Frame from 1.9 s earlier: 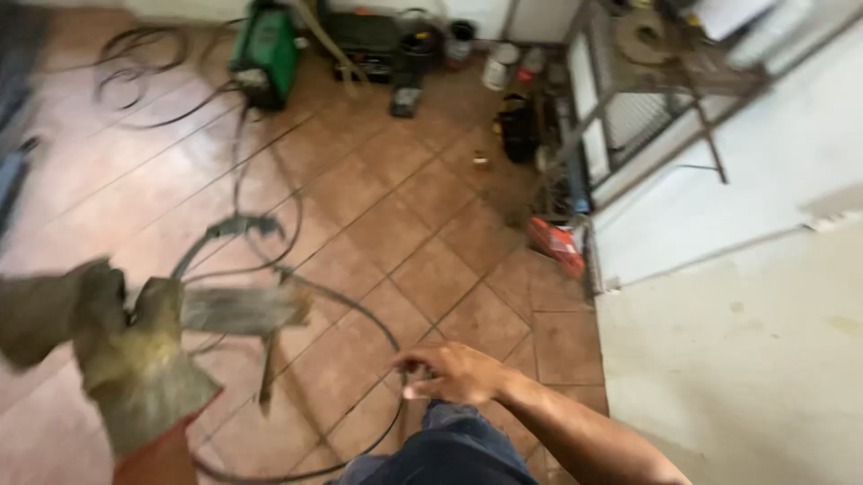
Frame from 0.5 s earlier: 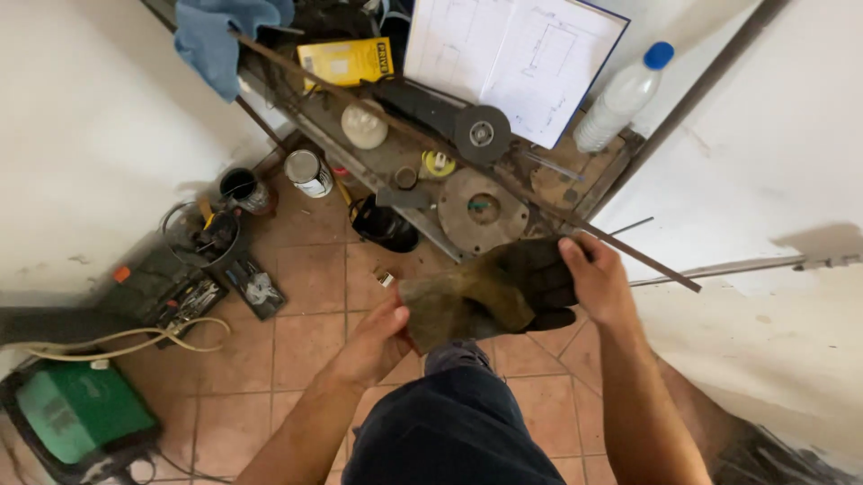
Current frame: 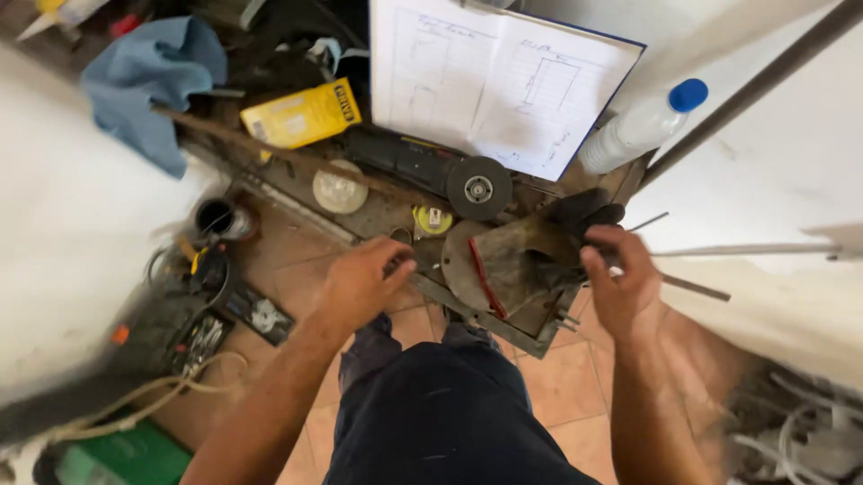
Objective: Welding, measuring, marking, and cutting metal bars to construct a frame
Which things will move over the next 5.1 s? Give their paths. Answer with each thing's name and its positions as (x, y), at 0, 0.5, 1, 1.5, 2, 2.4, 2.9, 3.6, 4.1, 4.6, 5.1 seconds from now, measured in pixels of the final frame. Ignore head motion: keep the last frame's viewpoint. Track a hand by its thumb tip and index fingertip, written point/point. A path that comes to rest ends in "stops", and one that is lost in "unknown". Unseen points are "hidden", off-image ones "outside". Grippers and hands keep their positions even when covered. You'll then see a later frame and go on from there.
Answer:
leather welding glove with red cuff trim: (539, 252) (538, 252) (538, 252) (538, 252) (524, 248) (527, 122) (527, 122) (527, 122) hidden hidden hidden
black angle grinder with cord: (431, 170) (431, 170) (440, 172) (431, 178) (433, 183) (416, 270) (528, 449) outside outside outside outside
long rusty flat metal bar: (431, 202) (401, 194) (405, 201) (405, 201) (405, 201) (405, 201) (405, 201) (405, 201) (405, 201) hidden hidden
left hand: (414, 261)/(411, 250) (395, 213)/(398, 199) (422, 199)/(446, 142) (419, 198)/(448, 149) (418, 217)/(441, 147) (433, 320)/(441, 251) (540, 393)/(560, 401) outside outside outside outside
right hand: (585, 247)/(592, 231) (456, 314)/(465, 302) (447, 336)/(456, 323) (533, 312)/(548, 305) (558, 242)/(573, 235) (467, 321)/(507, 229) outside/(559, 447) outside outside outside outside

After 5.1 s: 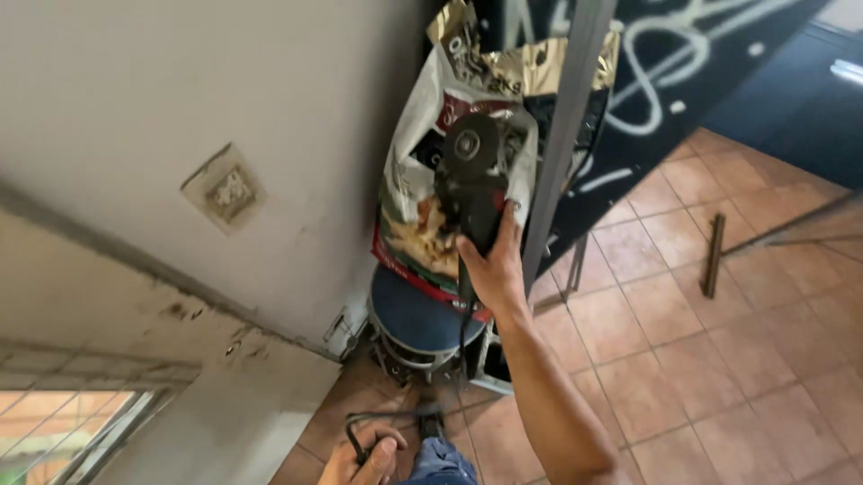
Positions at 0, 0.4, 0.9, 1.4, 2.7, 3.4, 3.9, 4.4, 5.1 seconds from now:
left hand: (390, 430)/(406, 446) (396, 378)/(402, 385) (346, 442)/(393, 456) (372, 479)/(370, 460) (357, 386)/(349, 388) (363, 360)/(367, 363) (365, 361)/(369, 368) (363, 358)/(367, 365) (361, 352)/(364, 359)
right hand: (458, 243)/(504, 202) (452, 343)/(441, 330) (378, 467)/(371, 484) outside/(524, 467) (383, 396)/(390, 409) (391, 398)/(392, 393) (377, 374)/(375, 389) (374, 367)/(372, 383) (370, 365)/(370, 383)

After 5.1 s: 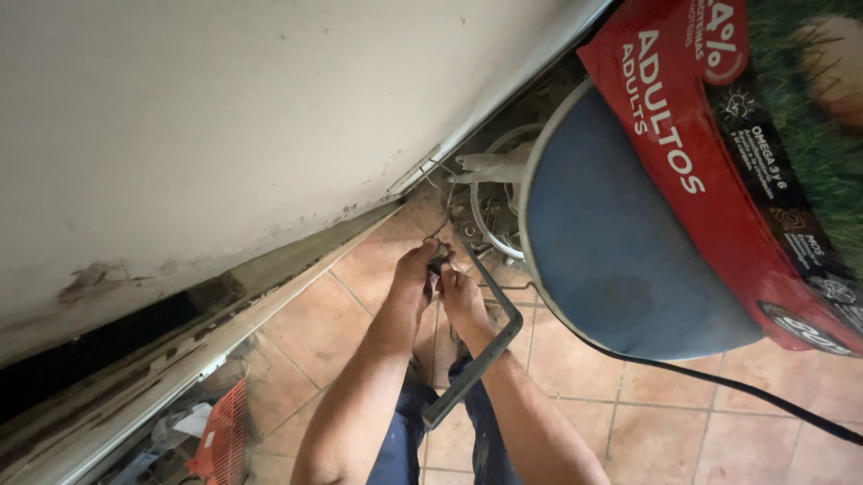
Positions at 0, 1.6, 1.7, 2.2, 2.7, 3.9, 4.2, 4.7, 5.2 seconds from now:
left hand: (439, 237)/(440, 245) (392, 318)/(413, 313) (373, 374)/(420, 356) outside outside outside outside outside unknown
right hand: (448, 264)/(440, 289) (444, 371)/(460, 345) (448, 452)/(453, 403) outside outside outside outside outside outside

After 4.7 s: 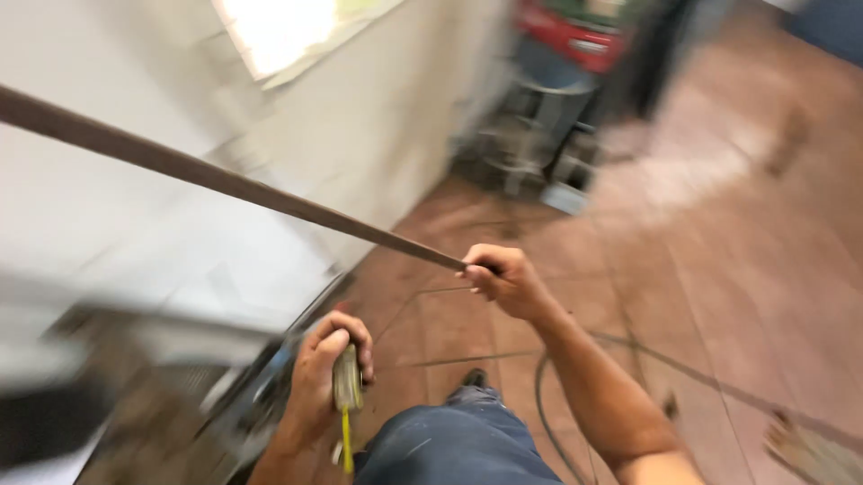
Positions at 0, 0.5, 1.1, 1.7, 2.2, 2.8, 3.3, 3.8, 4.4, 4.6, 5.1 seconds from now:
yellow tape measure: (347, 377) (862, 181) outside outside outside outside outside outside outside outside outside
long rusty flat metal bar: (249, 191) (622, 130) outside outside outside outside outside outside outside outside outside
left hand: (349, 334)/(359, 340) (699, 183)/(701, 200) outside outside outside outside outside outside outside outside outside
right hand: (469, 268)/(464, 272) (705, 240)/(670, 253) outside outside outside outside outside outside outside outside outside

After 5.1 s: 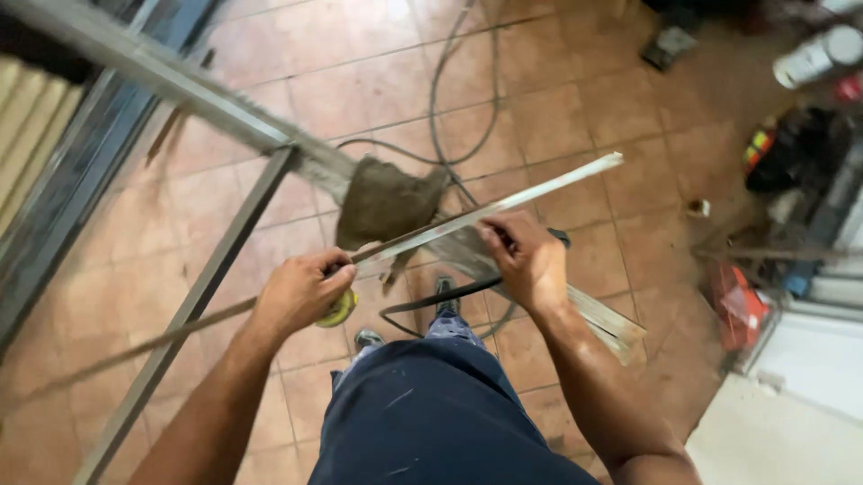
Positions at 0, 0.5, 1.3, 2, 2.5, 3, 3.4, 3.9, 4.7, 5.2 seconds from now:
yellow tape measure: (333, 304) (144, 383) (309, 407) outside outside outside outside outside outside outside
long rusty flat metal bar: (317, 276) (356, 260) (360, 138) stops
left hand: (349, 270)/(351, 267) (150, 349)/(164, 341) (331, 378)/(337, 385) outside (723, 464)/(709, 466) outside outside outside outside outside
right hand: (482, 230)/(481, 217) (344, 296)/(336, 288) (417, 428)/(421, 414) outside (796, 481)/(784, 469) outside outside outside outside outside

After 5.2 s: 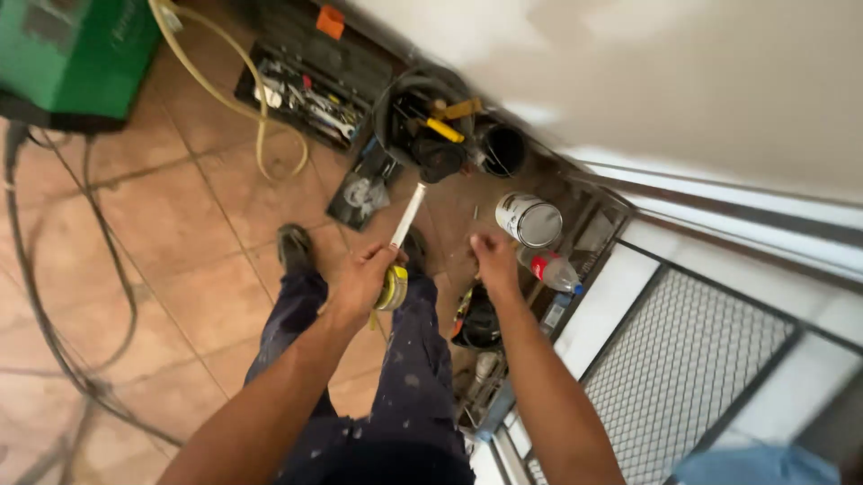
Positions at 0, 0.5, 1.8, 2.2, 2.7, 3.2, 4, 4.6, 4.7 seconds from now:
yellow tape measure: (391, 286) (435, 294) outside outside outside outside outside outside outside
thin pointed metal rod: hidden (483, 172) outside outside outside outside outside outside outside
left hand: (399, 249)/(404, 255) (429, 265)/(438, 273) outside outside outside outside outside outside outside
right hand: (472, 238)/(471, 237) (482, 181)/(485, 179) outside outside outside outside outside outside outside

